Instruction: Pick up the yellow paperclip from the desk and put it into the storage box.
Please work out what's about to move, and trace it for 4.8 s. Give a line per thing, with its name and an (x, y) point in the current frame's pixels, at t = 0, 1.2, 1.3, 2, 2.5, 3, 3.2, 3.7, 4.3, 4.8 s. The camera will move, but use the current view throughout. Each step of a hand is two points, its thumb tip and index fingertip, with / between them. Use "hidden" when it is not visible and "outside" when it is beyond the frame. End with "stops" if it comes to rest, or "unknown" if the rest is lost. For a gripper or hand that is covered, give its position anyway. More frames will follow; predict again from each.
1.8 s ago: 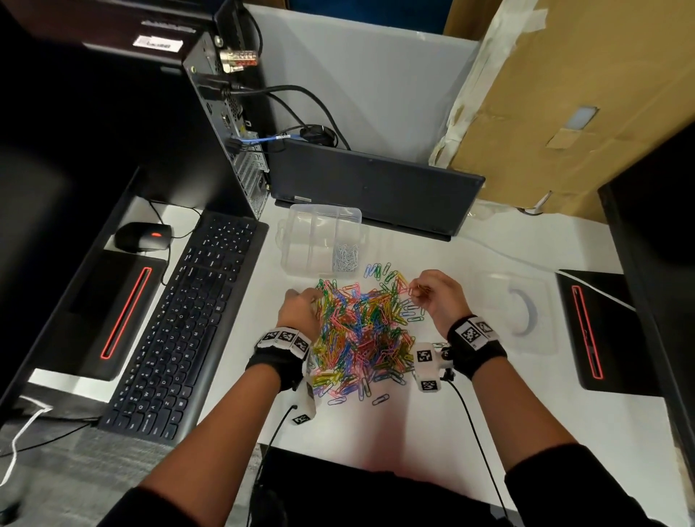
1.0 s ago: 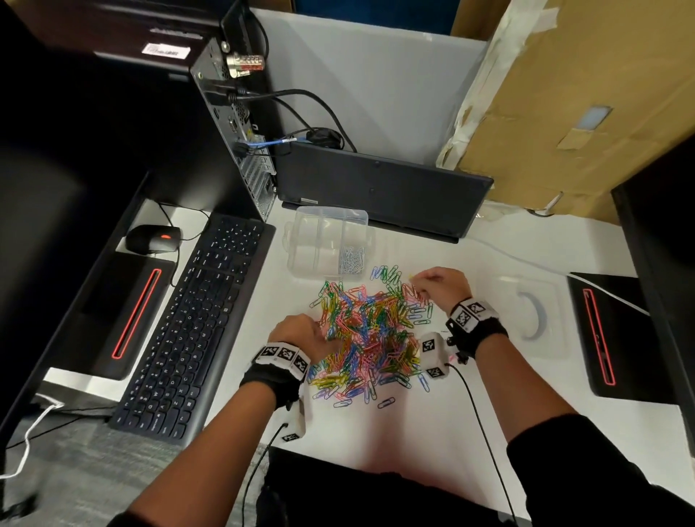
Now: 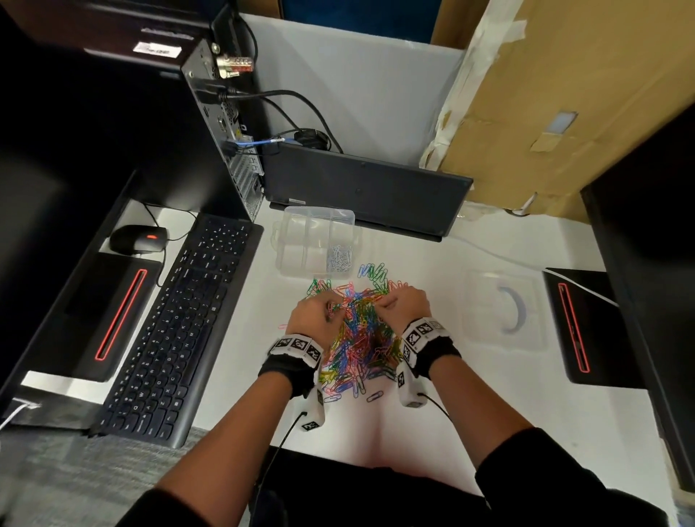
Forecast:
bunch of yellow paperclips: hidden (398, 316) (398, 317) (388, 293) (409, 315) hidden hidden hidden hidden (427, 321)
bunch of yellow paperclips: (331, 310) (357, 293) (359, 291) (334, 297) (339, 302) (344, 307) (346, 310) (349, 312) (352, 314) (369, 308)
left hand: (342, 308)/(341, 304) (368, 295)/(366, 297) (369, 290)/(369, 293) (350, 296)/(355, 294) (349, 304)/(365, 297) (347, 302)/(358, 307) (361, 314)/(360, 316) (366, 323)/(366, 324) (365, 319)/(366, 321) (374, 296)/(368, 316)
right hand: (376, 304)/(379, 305) (397, 303)/(393, 301) (394, 305)/(390, 300) (376, 298)/(379, 297) (397, 303)/(392, 296) (408, 298)/(405, 315) (402, 314)/(408, 319) (392, 321)/(396, 323) (385, 319)/(391, 321) (415, 308)/(425, 314)

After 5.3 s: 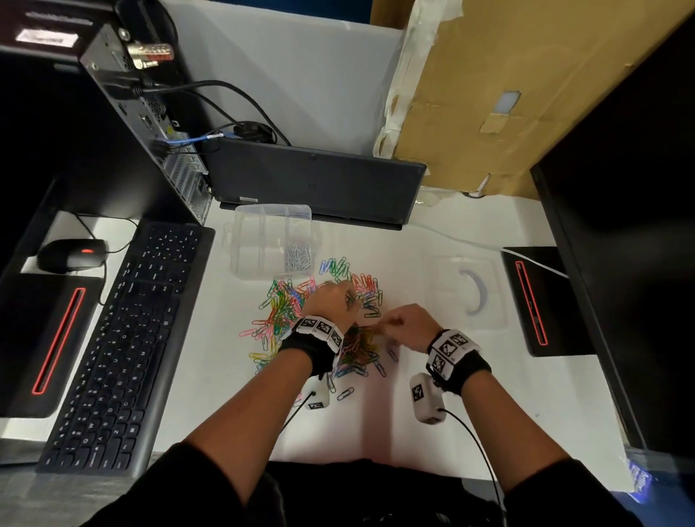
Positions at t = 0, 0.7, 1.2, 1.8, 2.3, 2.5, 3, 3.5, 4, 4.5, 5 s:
bunch of yellow paperclips: (395, 321) (387, 326) (380, 329) (393, 342) (396, 335) (397, 332) (400, 325) (394, 330) (389, 334) (383, 339) (396, 332)
bunch of yellow paperclips: (350, 298) (335, 293) (324, 289) hidden hidden hidden hidden hidden (327, 312) (337, 315) (333, 318)
left hand: (358, 298)/(355, 298) (360, 297)/(356, 307) (336, 289)/(334, 293) (345, 298)/(346, 306) (348, 289)/(341, 303) (343, 305)/(354, 307) (372, 327)/(363, 327) (377, 328)/(367, 336) (348, 313)/(346, 317) (347, 317)/(348, 316) (361, 317)/(355, 320)
right hand: (373, 326)/(379, 335) (364, 332)/(363, 333) (372, 317)/(378, 326) (378, 327)/(375, 328) (374, 348)/(367, 343) (374, 346)/(370, 344) (395, 315)/(392, 311) (391, 324)/(393, 337) (361, 362)/(362, 348) (364, 354)/(367, 352) (371, 341)/(377, 340)

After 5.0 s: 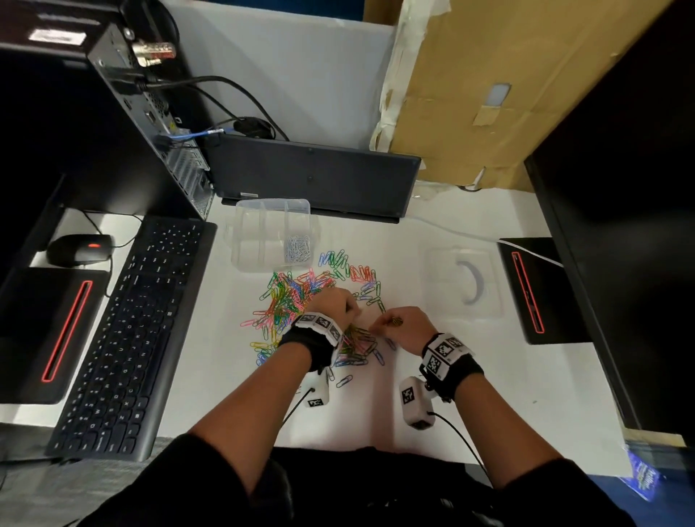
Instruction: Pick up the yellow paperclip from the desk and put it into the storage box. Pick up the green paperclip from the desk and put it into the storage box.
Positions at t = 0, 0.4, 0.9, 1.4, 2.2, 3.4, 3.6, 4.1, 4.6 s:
bunch of yellow paperclips: (393, 321) (382, 326) (372, 315) (366, 318) (391, 322) (358, 282) (333, 263) (312, 248) (268, 256)
bunch of yellow paperclips: (331, 307) (328, 309) (324, 312) (313, 315) (352, 328) (277, 267) (266, 245) (277, 247) (274, 249)
left hand: (359, 307)/(353, 310) (333, 288)/(327, 298) (342, 312)/(342, 313) (324, 321)/(324, 319) (362, 335)/(359, 332) (291, 267)/(292, 260) (267, 253)/(280, 239) (246, 265)/(272, 235) (236, 308)/(256, 290)
right hand: (369, 330)/(375, 328) (367, 311)/(357, 308) (355, 320)/(361, 320) (348, 326)/(357, 336) (376, 302)/(376, 309) (341, 265)/(354, 276) (318, 248)/(325, 254) (300, 256)/(293, 257) (275, 249)/(269, 247)

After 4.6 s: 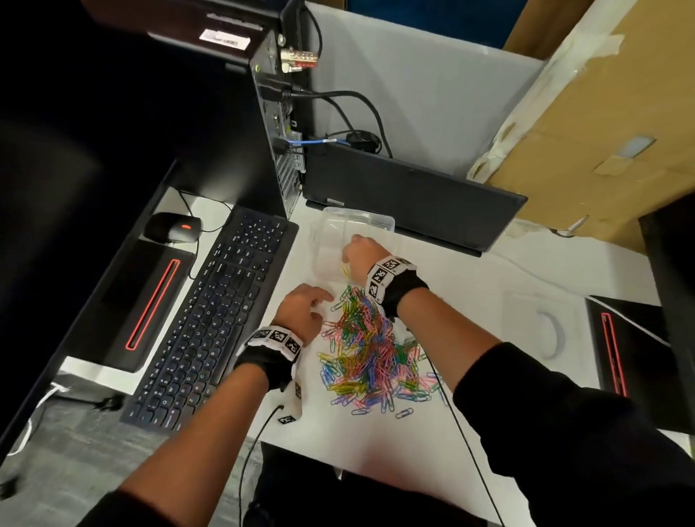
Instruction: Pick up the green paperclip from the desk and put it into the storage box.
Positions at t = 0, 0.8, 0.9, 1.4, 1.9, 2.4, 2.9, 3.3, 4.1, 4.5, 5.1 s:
bunch of yellow paperclips: hidden hidden hidden (387, 328) (404, 329) hidden hidden hidden (386, 315) (402, 322) hidden
left hand: (310, 315)/(331, 301) (360, 306)/(355, 309) (358, 308)/(356, 315) (351, 312)/(359, 306) (364, 312)/(361, 316) (347, 318)/(354, 306) (348, 307)/(353, 306) (363, 319)/(358, 317) (349, 314)/(346, 314) (343, 314)/(362, 316) (364, 305)/(349, 331)
right hand: (356, 263)/(348, 259) (378, 329)/(371, 325) (373, 335)/(371, 328) (389, 339)/(395, 337) (407, 330)/(401, 328) (382, 299)/(378, 305) (367, 309)/(371, 316) (385, 310)/(376, 306) (381, 304)/(378, 308) (397, 310)/(393, 305) (367, 329)/(376, 326)

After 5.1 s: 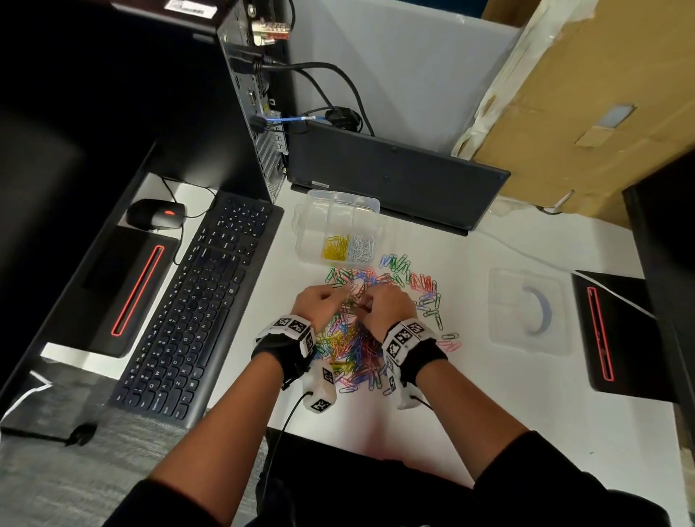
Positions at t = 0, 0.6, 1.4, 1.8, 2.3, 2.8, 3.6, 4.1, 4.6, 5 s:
bunch of yellow paperclips: hidden hidden (394, 302) (371, 305) (375, 308) (368, 317) (406, 310) (394, 317) (372, 299) (362, 307)
small bunch of yellow paperclips: hidden hidden hidden (326, 309) (339, 312) (314, 310) hidden hidden (330, 327) hidden
left hand: (349, 285)/(334, 311) (345, 315)/(356, 298) (351, 313)/(352, 308) (347, 318)/(344, 312) (342, 314)/(344, 309) (312, 298)/(306, 305) (359, 327)/(341, 331) (355, 326)/(349, 327) (336, 305)/(344, 310) (325, 297)/(331, 304)
right hand: (352, 309)/(362, 306) (385, 309)/(387, 309) (383, 306)/(387, 304) (356, 314)/(363, 309) (363, 315)/(365, 312) (356, 325)/(362, 323) (400, 294)/(388, 287) (383, 303)/(376, 313) (356, 302)/(363, 306) (349, 314)/(355, 316)

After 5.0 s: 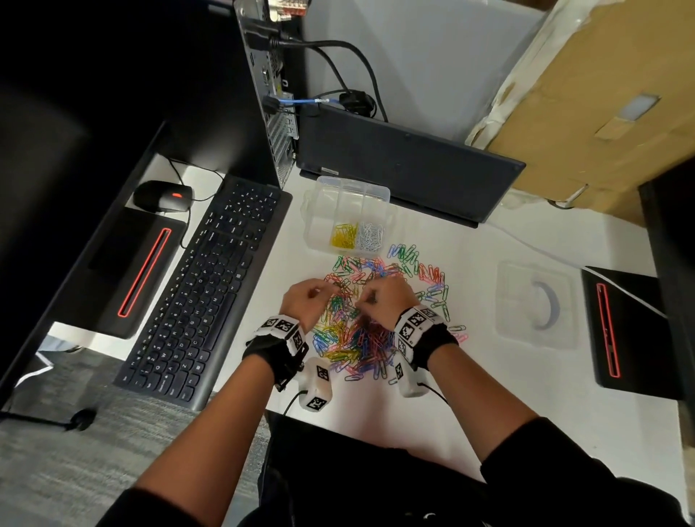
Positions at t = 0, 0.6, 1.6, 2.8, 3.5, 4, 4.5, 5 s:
bunch of yellow paperclips: (369, 297) (363, 284) (394, 309) hidden (368, 315) (345, 315) (384, 315) (382, 315)
left hand: (333, 285)/(338, 292) (332, 300)/(331, 297) (352, 318)/(337, 327) (333, 306)/(330, 306) (326, 300)/(334, 289) (291, 300)/(302, 306) (320, 321)/(311, 322) (305, 297)/(299, 317)
right hand: (356, 302)/(363, 305) (360, 290)/(355, 284) (376, 284)/(383, 300) (343, 315)/(346, 317) (355, 327)/(356, 316) (335, 316)/(337, 315) (373, 294)/(369, 300) (367, 287)/(357, 299)

